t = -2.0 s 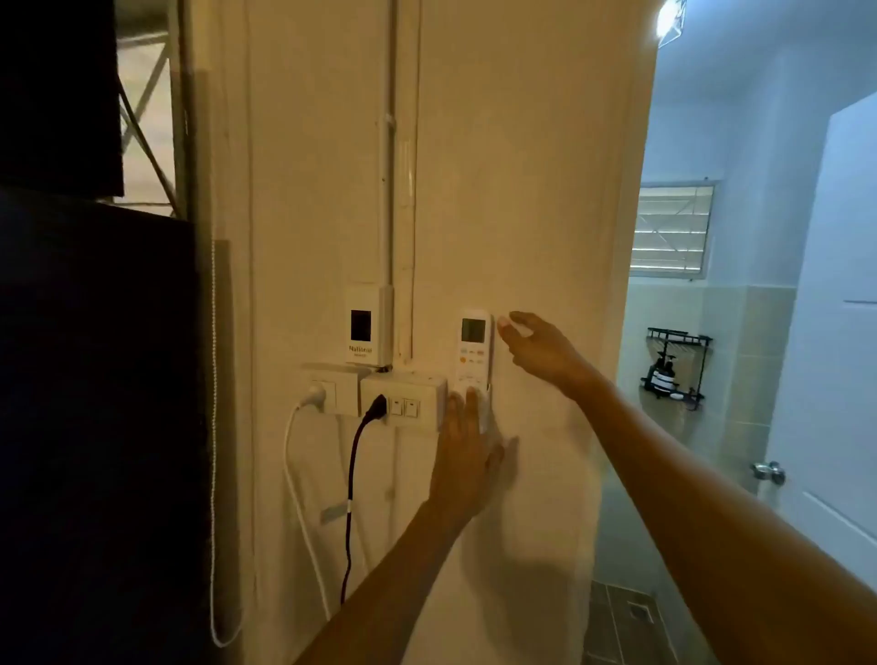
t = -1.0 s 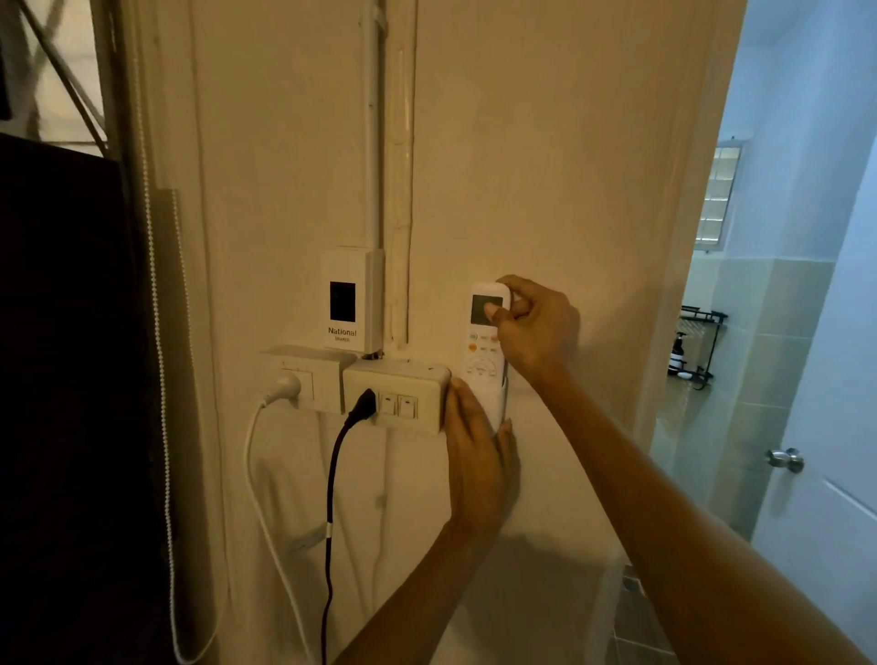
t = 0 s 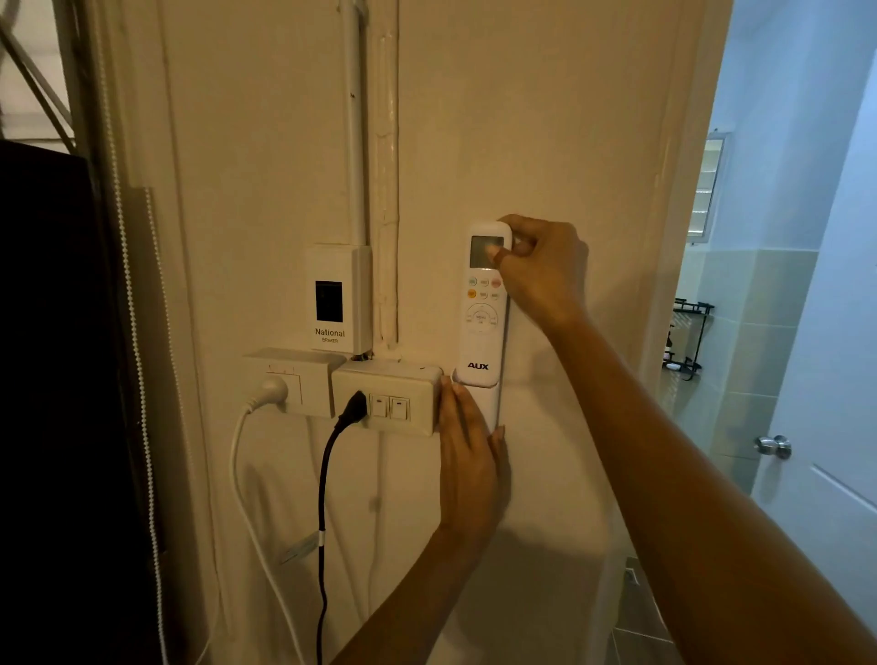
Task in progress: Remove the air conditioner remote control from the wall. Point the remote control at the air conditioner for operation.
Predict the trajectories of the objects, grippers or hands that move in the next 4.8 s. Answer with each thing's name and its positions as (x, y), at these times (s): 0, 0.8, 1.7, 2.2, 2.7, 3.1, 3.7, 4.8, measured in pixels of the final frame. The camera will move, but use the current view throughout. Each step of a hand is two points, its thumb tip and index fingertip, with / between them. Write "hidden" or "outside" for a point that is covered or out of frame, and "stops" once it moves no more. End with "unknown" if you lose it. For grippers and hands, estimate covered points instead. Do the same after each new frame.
white AUX remote control: (484, 303) (502, 340) (472, 487) (230, 652) hidden hidden hidden hidden
left hand: (502, 430)/(457, 386) (470, 409)/(463, 372) (448, 502)/(463, 458) outside/(164, 649) unknown
right hand: (490, 245)/(485, 235) (504, 274)/(505, 257) (476, 378)/(467, 346) (222, 458)/(232, 403) unknown

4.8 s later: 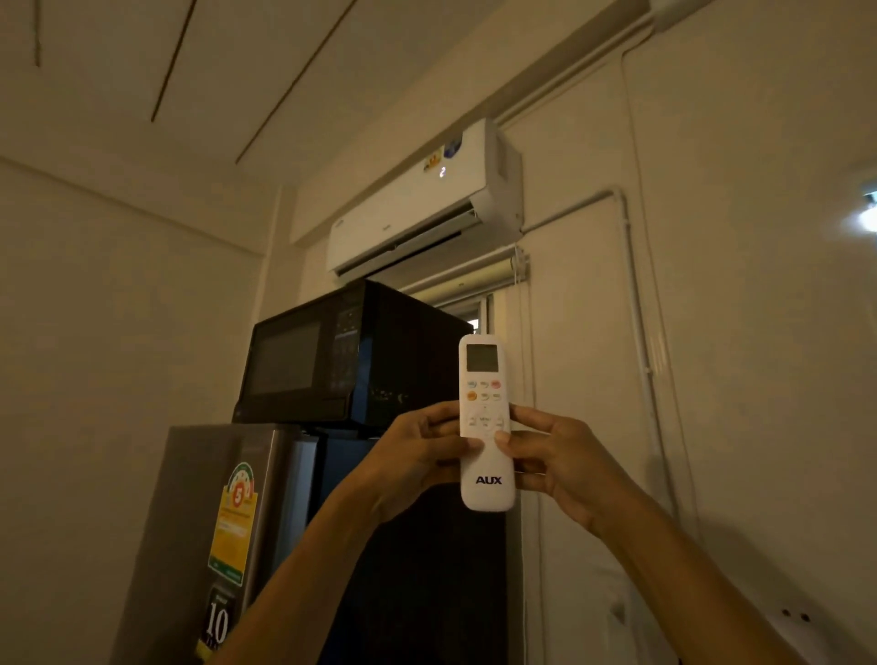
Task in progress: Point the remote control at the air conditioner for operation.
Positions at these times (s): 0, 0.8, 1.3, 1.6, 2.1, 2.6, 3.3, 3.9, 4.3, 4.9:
white AUX remote control: (485, 422) (461, 385) (463, 390) stops
left hand: (474, 445)/(482, 406) (452, 408)/(459, 370) (453, 414)/(461, 375) (458, 415)/(464, 376) stops
right hand: (494, 440)/(493, 404) (471, 391)/(466, 370) (472, 362)/(464, 371) (475, 363)/(467, 370) (473, 363)/(470, 380) stops

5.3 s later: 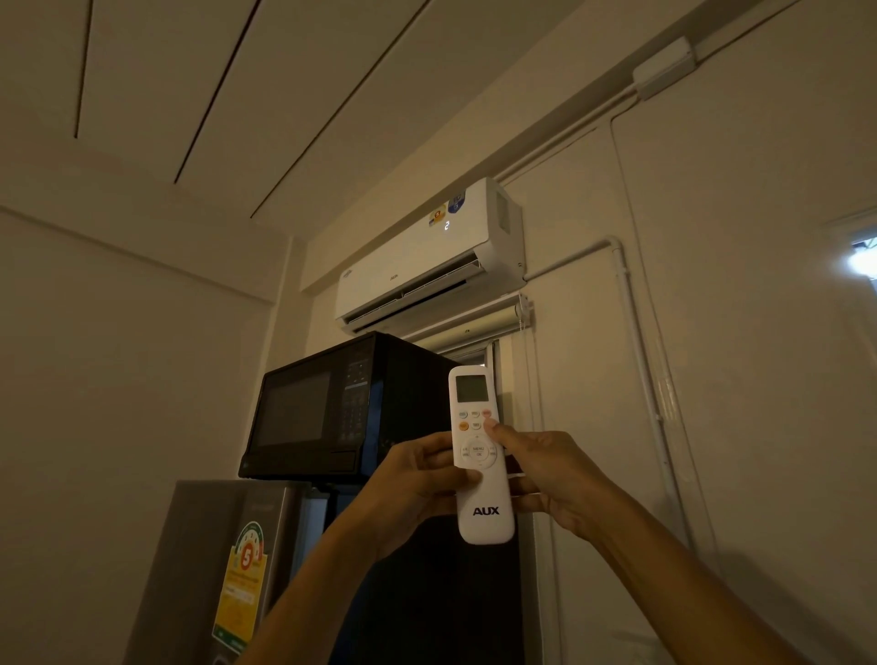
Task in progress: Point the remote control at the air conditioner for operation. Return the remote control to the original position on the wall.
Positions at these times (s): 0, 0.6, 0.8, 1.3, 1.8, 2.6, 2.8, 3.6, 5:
white AUX remote control: (480, 452) (481, 457) (482, 459) (477, 484) (494, 607) outside outside outside (826, 646)
left hand: (472, 475)/(478, 436) (474, 480)/(479, 441) (472, 481)/(478, 442) (471, 510)/(476, 467) (487, 642)/(495, 582) outside outside outside outside
right hand: (486, 423)/(481, 439) (486, 425)/(484, 441) (485, 428)/(483, 444) (487, 464)/(478, 463) (511, 609)/(496, 574) outside outside outside/(807, 643) (812, 589)/(801, 568)

